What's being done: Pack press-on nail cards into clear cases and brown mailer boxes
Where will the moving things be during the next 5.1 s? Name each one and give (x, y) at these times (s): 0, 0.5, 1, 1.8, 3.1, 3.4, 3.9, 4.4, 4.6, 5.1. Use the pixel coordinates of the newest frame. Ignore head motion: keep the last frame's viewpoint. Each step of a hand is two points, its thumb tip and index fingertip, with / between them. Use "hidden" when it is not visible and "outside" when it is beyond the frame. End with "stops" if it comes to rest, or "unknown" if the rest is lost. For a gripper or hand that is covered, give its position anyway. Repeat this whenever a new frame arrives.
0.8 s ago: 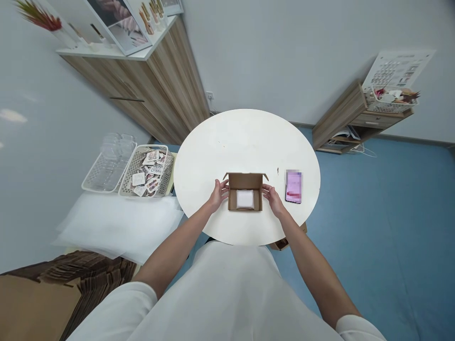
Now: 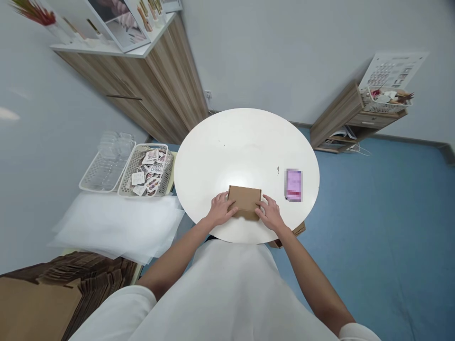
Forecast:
small brown cardboard mailer box: (245, 202) (243, 202) (244, 202) (244, 204) (239, 205) (237, 206) (240, 207) (310, 235) (330, 244) (330, 229)
left hand: (237, 208)/(237, 201) (233, 215)/(229, 198) (230, 200)/(230, 194) (227, 197)/(230, 194) (223, 207)/(224, 197) (222, 215)/(223, 204) (228, 210)/(228, 199) (294, 232)/(293, 216) (314, 240)/(312, 222) (313, 237)/(312, 220)
right hand: (256, 210)/(256, 204) (256, 218)/(259, 205) (264, 198)/(259, 200) (264, 200)/(258, 197) (256, 214)/(256, 202) (249, 223)/(253, 212) (251, 219)/(257, 210) (321, 255)/(328, 248) (341, 266)/(347, 260) (347, 265)/(349, 258)

